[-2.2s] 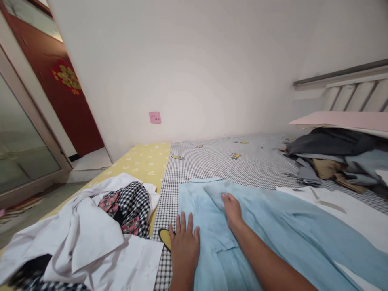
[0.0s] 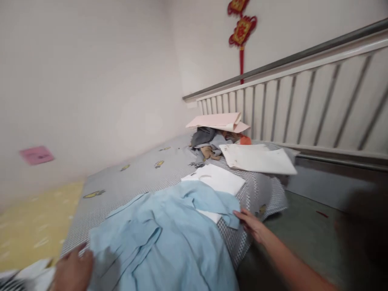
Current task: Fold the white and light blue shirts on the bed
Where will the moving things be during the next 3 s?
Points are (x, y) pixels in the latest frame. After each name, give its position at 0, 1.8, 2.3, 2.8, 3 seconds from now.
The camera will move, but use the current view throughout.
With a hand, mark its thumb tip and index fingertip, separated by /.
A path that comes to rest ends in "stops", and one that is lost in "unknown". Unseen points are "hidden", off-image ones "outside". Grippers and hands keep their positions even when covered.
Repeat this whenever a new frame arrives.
light blue shirt: (167, 247) (173, 238) (139, 272) outside outside
left hand: (86, 243)/(94, 241) (144, 181)/(144, 185) (67, 211)/(71, 212) (77, 290)/(71, 277) outside

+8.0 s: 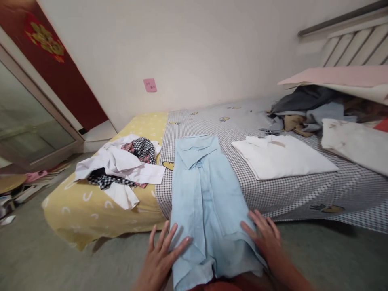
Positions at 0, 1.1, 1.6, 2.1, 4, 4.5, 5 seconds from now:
light blue shirt: (207, 198) (204, 174) (202, 175) (203, 173) (202, 176) (208, 200) (207, 197)
left hand: (168, 246)/(186, 238) (183, 174)/(184, 177) unknown
right hand: (256, 234)/(240, 223) (223, 168)/(221, 166) (215, 162)/(214, 152) (196, 181)/(191, 177) (236, 186)/(233, 188) unknown

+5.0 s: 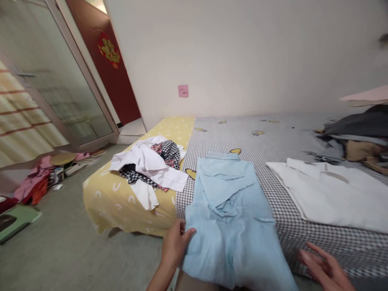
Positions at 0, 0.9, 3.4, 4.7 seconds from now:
light blue shirt: (232, 220) (229, 219) (225, 172) (223, 173)
left hand: (189, 229)/(186, 225) (200, 212)/(196, 206) (198, 162)/(193, 158) (210, 162)/(213, 162)

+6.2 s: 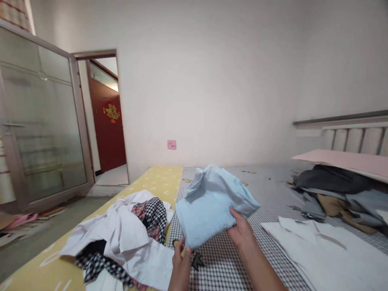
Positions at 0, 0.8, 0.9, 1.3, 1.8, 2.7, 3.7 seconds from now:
light blue shirt: (213, 207) (239, 269) (237, 268) (237, 270) (237, 270) (237, 270) (236, 264)
left hand: (184, 244)/(184, 240) (204, 280)/(190, 273) unknown
right hand: (227, 206)/(226, 203) outside/(289, 288) outside (259, 255)/(255, 239) (246, 267)/(246, 251) (243, 245)/(240, 231) (241, 252)/(241, 239)

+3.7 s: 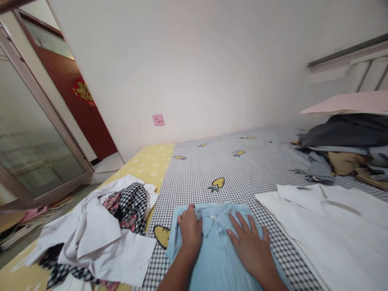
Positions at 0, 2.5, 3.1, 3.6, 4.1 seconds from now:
light blue shirt: (218, 251) (222, 244) (359, 199) (369, 241) (384, 247)
left hand: (196, 218)/(194, 208) (191, 221)/(188, 217) (298, 194)/(287, 192) (323, 245)/(296, 229) (288, 205)/(277, 202)
right hand: (229, 230)/(230, 215) (255, 226)/(252, 214) outside/(387, 163) outside (363, 226)/(359, 211)

